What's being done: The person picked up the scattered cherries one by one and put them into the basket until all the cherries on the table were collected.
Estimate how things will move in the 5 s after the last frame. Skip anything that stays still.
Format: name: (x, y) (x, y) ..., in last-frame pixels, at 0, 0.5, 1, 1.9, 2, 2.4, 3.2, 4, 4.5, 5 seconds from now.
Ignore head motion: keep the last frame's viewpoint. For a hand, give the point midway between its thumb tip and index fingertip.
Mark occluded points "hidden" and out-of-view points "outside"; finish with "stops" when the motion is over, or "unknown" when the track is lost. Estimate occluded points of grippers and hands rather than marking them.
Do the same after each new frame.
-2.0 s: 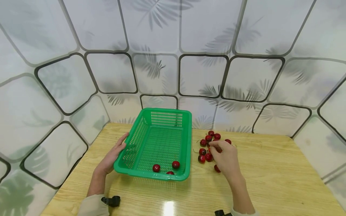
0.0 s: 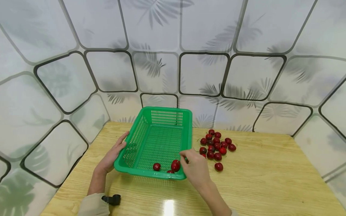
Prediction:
red cherry: (175, 167) (169, 165) (177, 161) stops
right hand: (180, 155) (179, 162) (177, 163) (183, 164) (183, 164) (179, 162) (177, 158) (195, 149) (226, 150) (229, 158)

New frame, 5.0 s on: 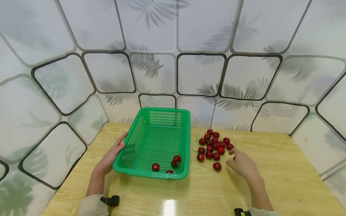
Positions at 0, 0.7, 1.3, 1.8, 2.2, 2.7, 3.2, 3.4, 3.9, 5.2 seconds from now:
red cherry: (217, 167) (217, 167) (217, 167) (217, 167) (216, 166) (216, 166) (217, 166) (218, 164) hidden (157, 160)
right hand: (228, 157) (222, 165) (216, 168) (213, 166) (212, 166) (214, 169) (219, 163) (220, 160) (208, 150) (161, 153)

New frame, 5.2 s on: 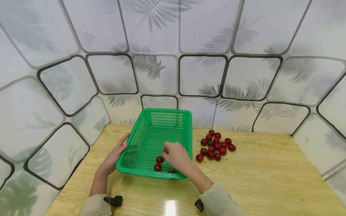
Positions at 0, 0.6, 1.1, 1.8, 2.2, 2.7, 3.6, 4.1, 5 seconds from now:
right hand: (164, 153) (170, 160) (170, 161) (169, 163) (169, 162) (165, 159) (187, 142) (208, 145) (224, 149)

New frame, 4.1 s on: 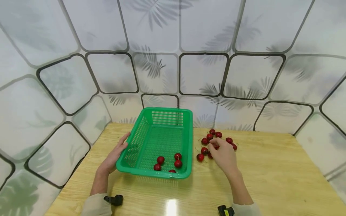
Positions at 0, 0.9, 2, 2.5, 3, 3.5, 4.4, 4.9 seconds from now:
red cherry: (201, 158) (201, 158) (201, 158) (201, 158) (200, 157) (203, 155) (192, 141) (177, 153)
right hand: (209, 144) (225, 148) (207, 160) (204, 167) (205, 169) (206, 165) (192, 150) (180, 160)

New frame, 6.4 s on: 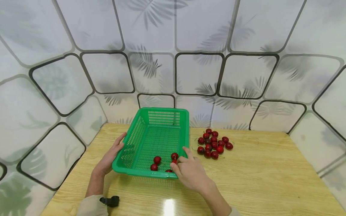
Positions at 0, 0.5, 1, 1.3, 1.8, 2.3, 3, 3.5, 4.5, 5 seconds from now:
red cherry: (175, 163) (175, 163) (173, 170) stops
right hand: (173, 167) (172, 166) (172, 166) (175, 159) (199, 144) (230, 148) (232, 157) (227, 158) (223, 164) (219, 163)

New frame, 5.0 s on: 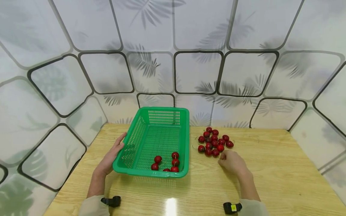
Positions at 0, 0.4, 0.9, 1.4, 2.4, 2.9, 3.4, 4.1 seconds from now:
red cherry: (215, 152) (216, 153) (216, 149) (213, 140) (159, 143) (152, 153) (153, 157) (154, 165)
right hand: (220, 162) (221, 162) (221, 157) (218, 149) (166, 150) (159, 156) (162, 160) (164, 164)

